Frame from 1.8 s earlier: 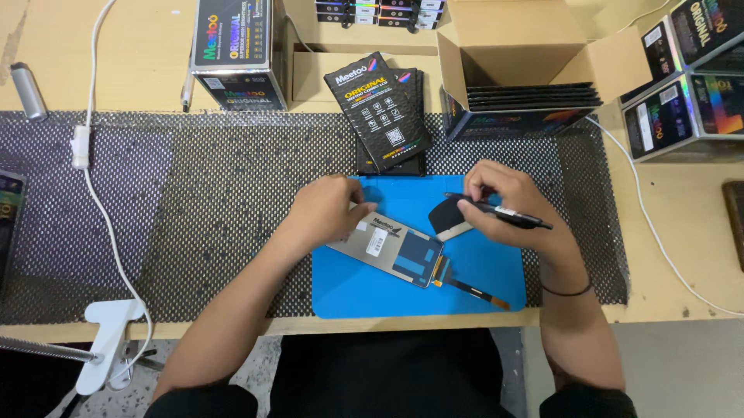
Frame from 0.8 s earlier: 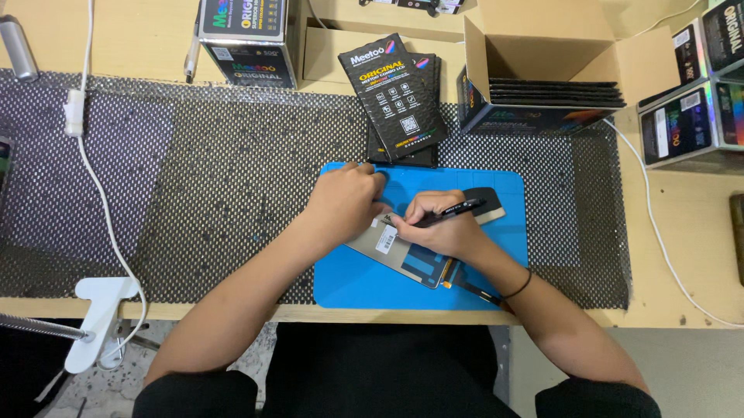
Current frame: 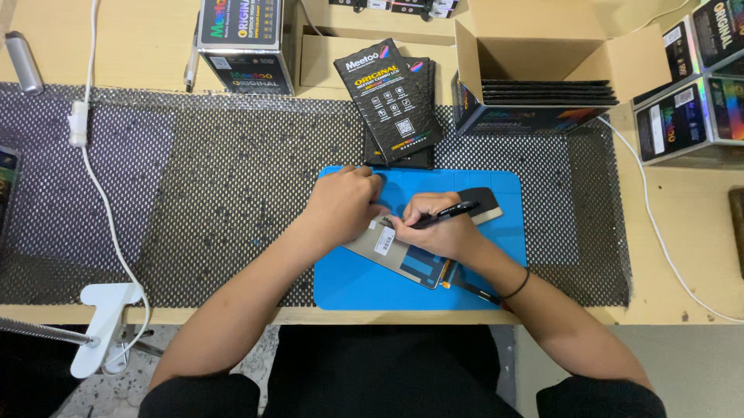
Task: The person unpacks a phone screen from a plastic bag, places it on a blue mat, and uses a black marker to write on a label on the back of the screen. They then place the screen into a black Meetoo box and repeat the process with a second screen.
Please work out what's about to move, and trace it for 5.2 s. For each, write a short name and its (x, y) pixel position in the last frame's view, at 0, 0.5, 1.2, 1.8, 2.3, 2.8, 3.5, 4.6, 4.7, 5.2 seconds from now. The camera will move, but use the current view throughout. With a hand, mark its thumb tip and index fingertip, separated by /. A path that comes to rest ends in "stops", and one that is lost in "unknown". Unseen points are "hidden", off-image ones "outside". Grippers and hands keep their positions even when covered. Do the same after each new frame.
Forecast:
phone screen with flex cable: (392, 247) (391, 247) (390, 247) (394, 243) (405, 241) (418, 222) (461, 199) (535, 128) (533, 129) (544, 128)
black marker: (439, 216) (439, 216) (441, 216) (456, 197) (422, 187) stops
black Meetoo screen sleeve: (387, 100) (387, 100) (387, 100) (387, 100) (387, 100) (387, 100) (379, 123) (413, 199) stops
left hand: (377, 210)/(369, 201) (376, 211)/(367, 202) (377, 210)/(369, 201) (364, 265)/(366, 207) (386, 219)/(393, 184) (371, 138)/(383, 136) (377, 155)/(361, 143) (414, 246)/(422, 160) (413, 242)/(421, 162) (412, 215)/(425, 154)
right hand: (390, 217)/(408, 226) (394, 216)/(409, 226) (392, 216)/(411, 227) (436, 208)/(434, 186) (435, 208)/(436, 183) (420, 204)/(418, 221) (471, 155)/(464, 130) (586, 129)/(619, 120) (582, 128)/(618, 120) (593, 129)/(630, 120)

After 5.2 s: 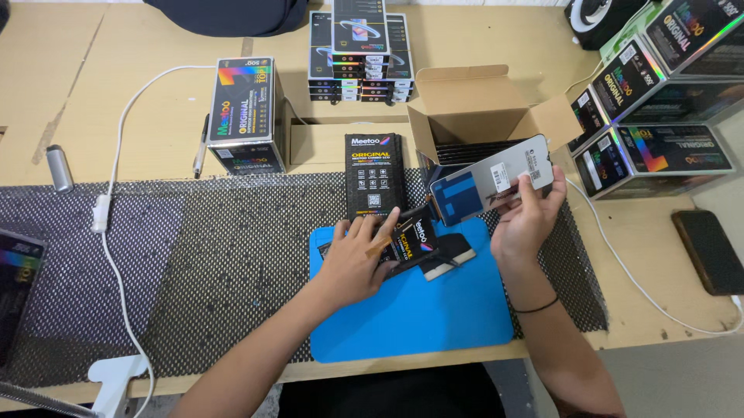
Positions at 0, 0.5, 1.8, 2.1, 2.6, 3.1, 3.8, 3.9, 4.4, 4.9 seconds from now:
black Meetoo screen sleeve: (395, 246) (403, 242) (408, 237) (430, 166) (512, 138) hidden hidden hidden hidden hidden
black Meetoo screen sleeve: (373, 176) (373, 176) (373, 176) (373, 176) (373, 176) (373, 176) (373, 176) (378, 170) (358, 163) (406, 172)
left hand: (393, 264)/(396, 211) (403, 276)/(389, 204) (395, 244)/(403, 220) (418, 175)/(422, 154) (486, 155)/(500, 124) (481, 201)/(482, 184) (362, 205)/(353, 196) (362, 196)/(353, 190) (330, 182)/(328, 161) (357, 197)/(362, 179)
right hand: (528, 178)/(556, 169) (530, 181)/(557, 170) (448, 223)/(451, 201) (464, 259)/(466, 251) (420, 298)/(412, 281) (435, 293)/(423, 291) (385, 277)/(385, 271) (387, 279)/(385, 271) (388, 256)/(387, 254) (458, 181)/(460, 162)

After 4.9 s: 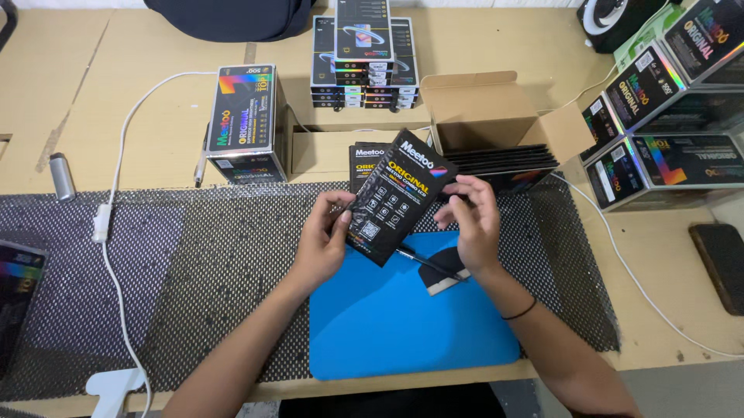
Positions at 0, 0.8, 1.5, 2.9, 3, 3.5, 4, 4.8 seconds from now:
black Meetoo screen sleeve: (396, 197) (398, 226) (388, 220) (354, 180) stops
black phone screen: hidden hidden (465, 193) (428, 247) (428, 245) (422, 241) (392, 218) (377, 193)
clear printed protective film: hidden hidden (465, 193) (428, 247) (428, 245) (422, 241) (393, 236) (431, 242)
left hand: (351, 215)/(356, 197) (382, 265)/(379, 200) (375, 253)/(378, 217) (409, 273)/(398, 235) (422, 295)/(418, 256) (420, 293)/(419, 254) (404, 267)/(389, 238) (388, 258)/(364, 207)
right hand: (456, 199)/(459, 178) (445, 198)/(435, 205) (506, 184)/(497, 211) (445, 197)/(445, 227) (449, 198)/(443, 222) (458, 191)/(456, 185) (410, 250)/(413, 250) (497, 210)/(496, 213)

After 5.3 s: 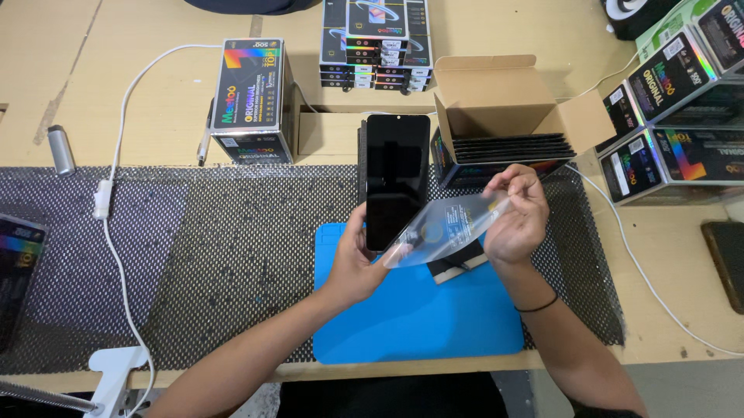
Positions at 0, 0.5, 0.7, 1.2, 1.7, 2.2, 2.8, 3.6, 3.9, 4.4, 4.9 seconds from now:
black phone screen: (396, 181) (405, 186) (407, 187) (409, 189) (411, 191) (411, 192) (404, 187) (386, 171) (390, 174) (387, 172) (376, 170)
clear printed protective film: (445, 230) (449, 231) (450, 233) (452, 233) (452, 234) (451, 235) (444, 234) (372, 278) (371, 293) (373, 283) (424, 216)
left hand: (404, 244)/(384, 194) (407, 252)/(390, 206) (406, 253)/(391, 209) (406, 255)/(392, 213) (407, 258)/(394, 212) (408, 258)/(395, 215) (407, 251)/(394, 207) (395, 238)/(379, 192) (397, 240)/(382, 195) (395, 238)/(383, 198) (388, 230)/(360, 180)
right hand: (514, 198)/(512, 198) (510, 199)/(511, 198) (508, 199)/(508, 198) (507, 199)/(506, 197) (504, 201)/(502, 198) (501, 201)/(500, 198) (501, 200)/(502, 199) (364, 343)/(364, 340) (362, 362)/(357, 359) (374, 344)/(369, 341) (498, 205)/(498, 211)

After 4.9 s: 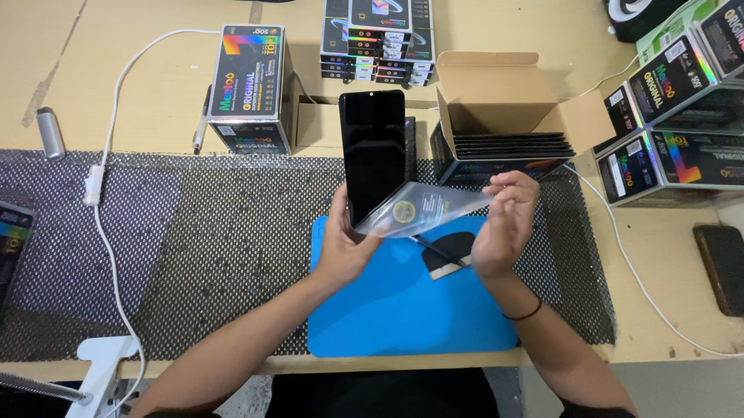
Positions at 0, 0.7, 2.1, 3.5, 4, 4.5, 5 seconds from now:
black phone screen: (375, 161) (385, 164) (393, 170) (386, 167) (387, 160) (384, 163) (406, 176)
clear printed protective film: (423, 209) (434, 217) (436, 219) (428, 212) (366, 256) (365, 270) (440, 205)
left hand: (386, 223)/(359, 172) (387, 229)/(362, 173) (392, 233)/(377, 183) (386, 225)/(370, 182) (394, 223)/(377, 177) (391, 234)/(367, 181) (395, 229)/(389, 180)
right hand: (498, 201)/(497, 206) (505, 186)/(504, 185) (496, 189)/(496, 189) (495, 191)/(495, 193) (351, 319)/(353, 312) (355, 334)/(347, 331) (501, 199)/(493, 207)

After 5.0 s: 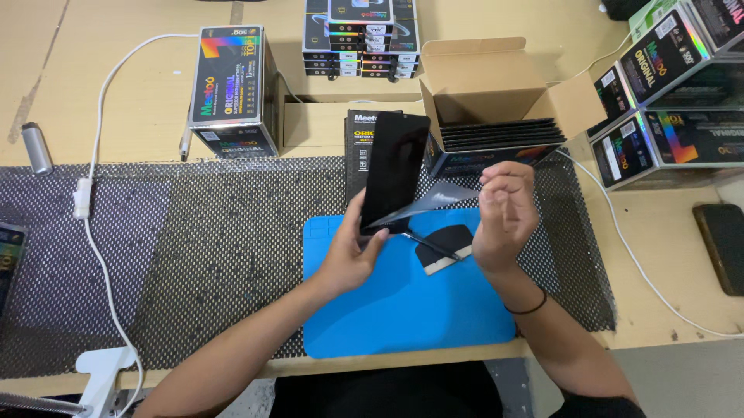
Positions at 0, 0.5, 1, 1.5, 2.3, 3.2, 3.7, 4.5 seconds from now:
black phone screen: (393, 173) (412, 193) (418, 199) (375, 167) (406, 223) (382, 283) stops
clear printed protective film: (428, 201) (431, 211) (431, 206) (375, 167) (406, 223) (382, 283) stops
left hand: (384, 227)/(376, 178) (396, 245)/(401, 195) (397, 251)/(403, 200) (375, 223)/(361, 176) (397, 246)/(400, 233) (377, 230)/(364, 237) (391, 248)/(384, 229) (388, 244)/(382, 235)
right hand: (488, 192)/(482, 201) (490, 182)/(489, 189) (494, 162)/(495, 166) (407, 233)/(404, 232) (422, 203)/(415, 169) (441, 239)/(434, 220) (453, 254)/(441, 231) (452, 271)/(448, 237)

